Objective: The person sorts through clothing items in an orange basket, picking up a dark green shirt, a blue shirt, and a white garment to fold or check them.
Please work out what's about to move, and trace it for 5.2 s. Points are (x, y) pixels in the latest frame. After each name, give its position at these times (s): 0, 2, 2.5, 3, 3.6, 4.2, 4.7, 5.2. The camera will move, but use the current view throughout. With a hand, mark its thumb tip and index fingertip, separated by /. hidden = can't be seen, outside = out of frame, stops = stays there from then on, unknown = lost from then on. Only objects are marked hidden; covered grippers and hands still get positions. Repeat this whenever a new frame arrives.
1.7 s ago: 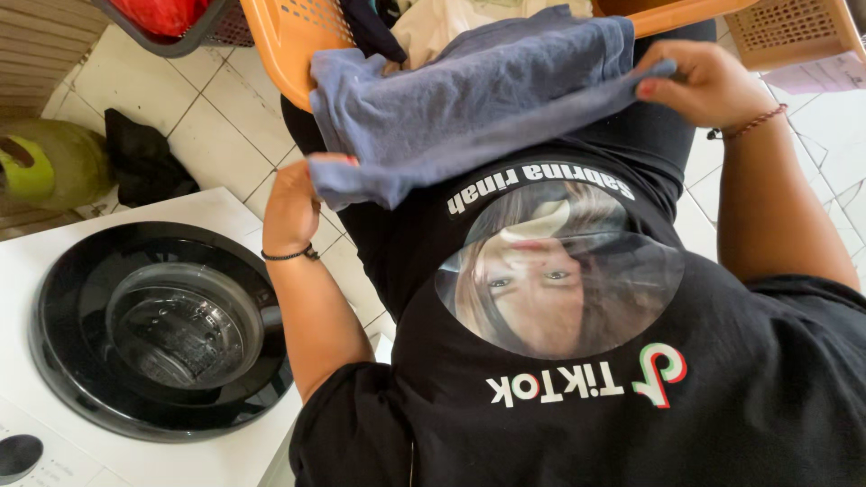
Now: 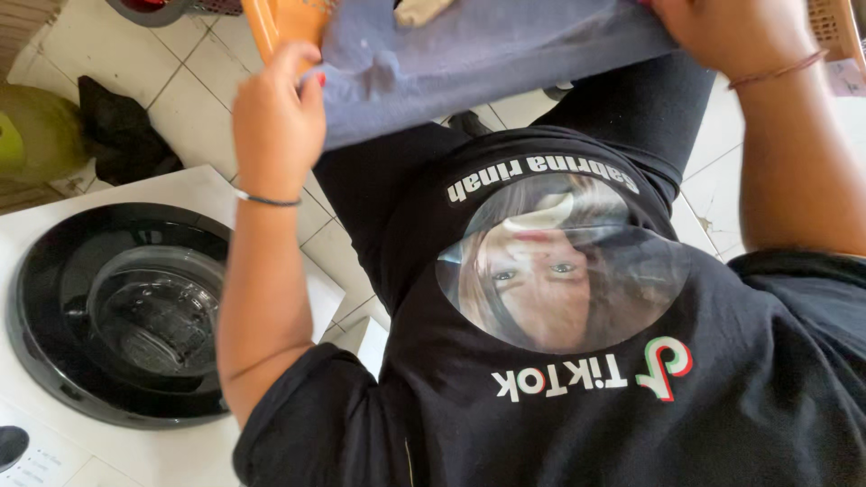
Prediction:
blue printed shirt: (487, 65) (538, 68) (507, 67) (499, 84) (503, 90) (494, 58) (371, 44) (330, 60)
left hand: (319, 73)/(313, 53) (497, 31)/(502, 4) (403, 23)/outside (382, 127)/(391, 112) (386, 118)/(342, 114) (344, 110)/(309, 70) (279, 96)/(207, 73) (277, 117)/(213, 85)

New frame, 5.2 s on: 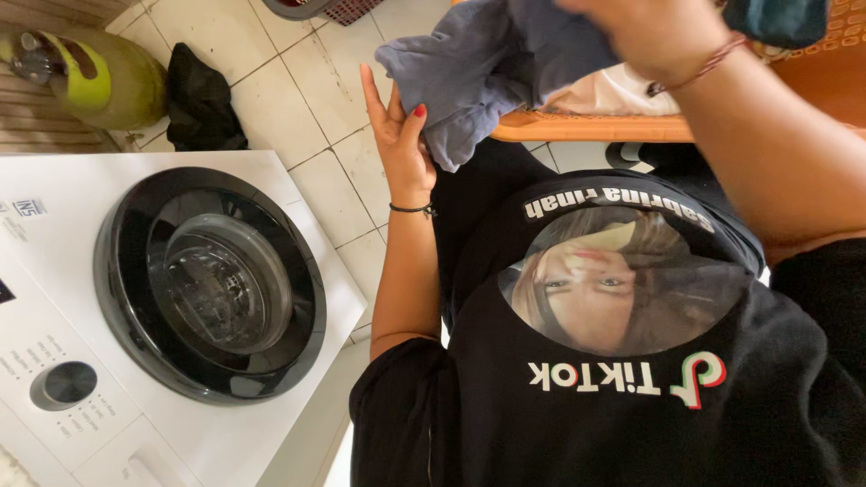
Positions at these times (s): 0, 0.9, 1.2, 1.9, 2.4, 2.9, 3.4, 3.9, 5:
blue printed shirt: (487, 65) (467, 78) (621, 18) outside outside stops
pale greenish-white garment: (672, 62) (672, 62) (672, 62) (672, 62) (672, 62) outside outside (732, 40) (736, 61)
left hand: (422, 110)/(364, 68) (415, 112)/(361, 78) (482, 108)/(428, 46) (578, 93)/(573, 26) (582, 87)/(580, 42) (582, 94)/(572, 47) (576, 93)/(550, 15) (611, 20)/(613, 16) (652, 54)/(648, 57)
right hand: (576, 4)/outside (501, 53)/(484, 48) (650, 7)/outside (762, 2)/outside (622, 30)/(618, 3) outside outside outside (748, 51)/outside

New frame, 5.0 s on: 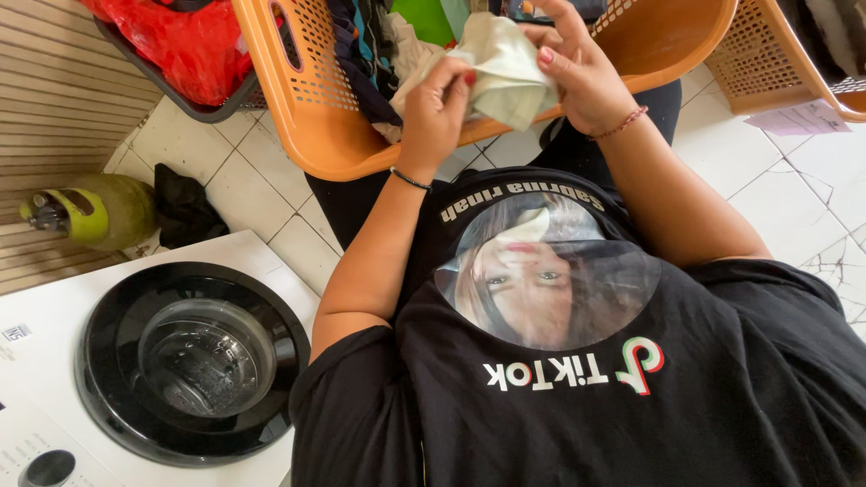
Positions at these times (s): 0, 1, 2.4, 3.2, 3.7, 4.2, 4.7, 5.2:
pale greenish-white garment: (501, 70) (406, 14) (476, 71) (497, 72) (491, 73) (475, 68) (460, 69) (501, 60)
left hand: (472, 76)/(472, 80) outside (440, 38)/(437, 29) (457, 49)/(424, 53) (443, 43)/(444, 46) (402, 35)/(410, 42) (424, 39)/(429, 43) (448, 79)/(441, 47)
right hand: (534, 57)/(530, 9) outside/(599, 1) (498, 25)/(495, 10) (519, 16)/(491, 26) (512, 24)/(495, 27) (530, 19)/(537, 16) (483, 71)/(496, 66) (558, 23)/(566, 43)

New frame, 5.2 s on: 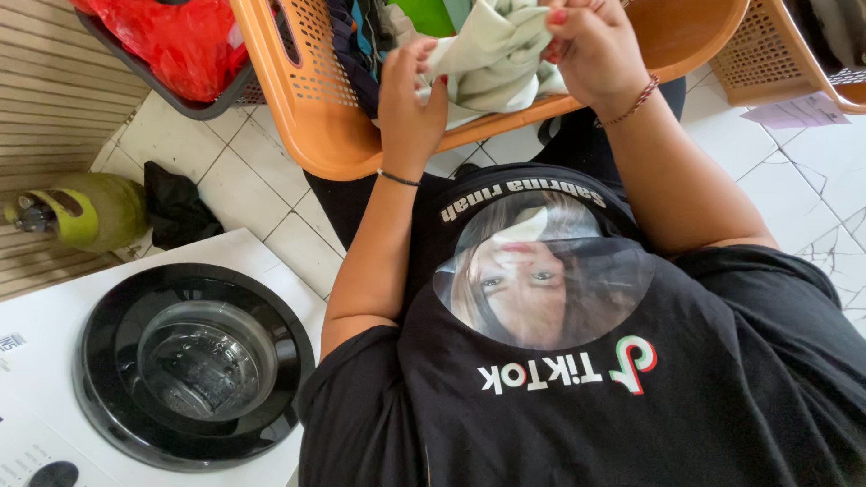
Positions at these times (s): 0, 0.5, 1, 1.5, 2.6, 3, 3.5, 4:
pale greenish-white garment: (494, 61) (486, 66) (479, 61) (475, 60) (483, 64) (484, 61) (494, 62) (508, 56)
left hand: (442, 77)/(433, 44) (453, 69)/(451, 59) (463, 92)/(461, 83) (463, 103)/(456, 95) (452, 82)/(451, 75) (463, 92)/(457, 82) (458, 102)/(448, 57) (419, 79)/(419, 55)
right hand: (553, 16)/(562, 37) (521, 45)/(529, 58) (509, 85)/(503, 83) (500, 100)/(507, 83) (502, 93)/(504, 77) (508, 87)/(495, 84) (505, 90)/(513, 82) (614, 23)/(609, 26)

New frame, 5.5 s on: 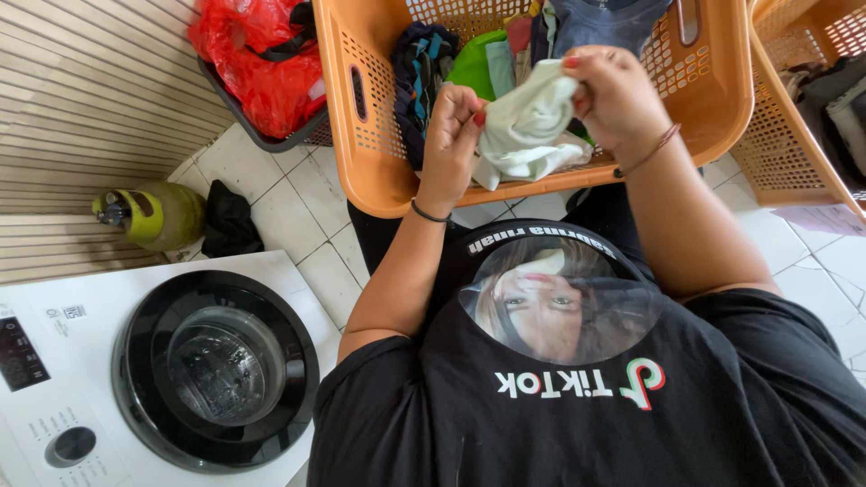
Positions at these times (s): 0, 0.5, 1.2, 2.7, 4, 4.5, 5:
pale greenish-white garment: (528, 124) (504, 122) (500, 124) (536, 129) (510, 111) (499, 120) (498, 131)
left hand: (483, 116)/(479, 115) (502, 127)/(498, 118) (478, 117)/(475, 115) (486, 139)/(487, 126) (497, 141)/(489, 110) (501, 129)/(486, 103) (498, 130)/(494, 114)
right hand: (570, 61)/(571, 73) (510, 144)/(498, 119) (560, 131)/(542, 119) (580, 107)/(597, 110) (564, 111)/(543, 113) (515, 173)/(514, 163) (521, 163)/(525, 144)

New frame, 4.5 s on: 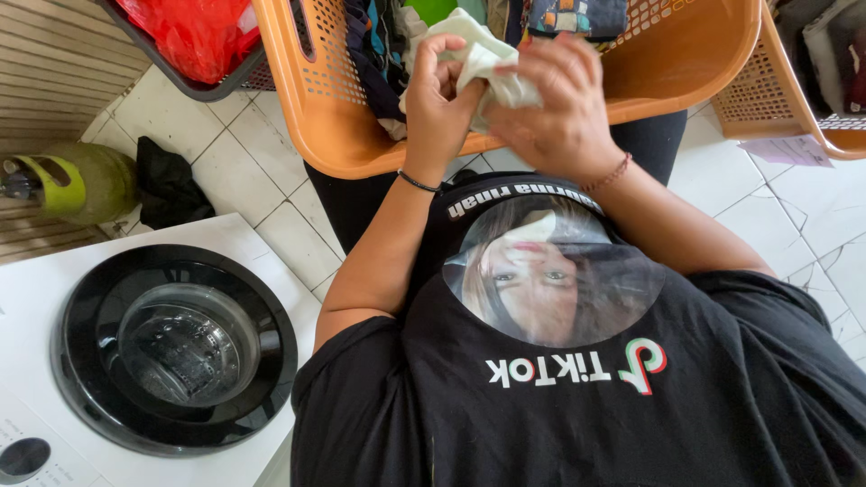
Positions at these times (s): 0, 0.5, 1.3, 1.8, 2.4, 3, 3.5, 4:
pale greenish-white garment: (480, 65) (480, 79) (534, 70) (590, 79) (501, 77) (559, 51) (586, 68) (486, 39)
left hand: (482, 76)/(464, 44) (481, 78)/(475, 58) (476, 74)/(464, 74) (499, 120)/(478, 97) (486, 50)/(487, 40) (483, 122)/(484, 118) (509, 59)/outside outside
right hand: (501, 130)/(500, 118) (506, 117)/(511, 94) (648, 8)/(625, 28) outside/(764, 1) (522, 117)/(525, 79) outside (679, 3)/(625, 6) (600, 53)/(612, 31)

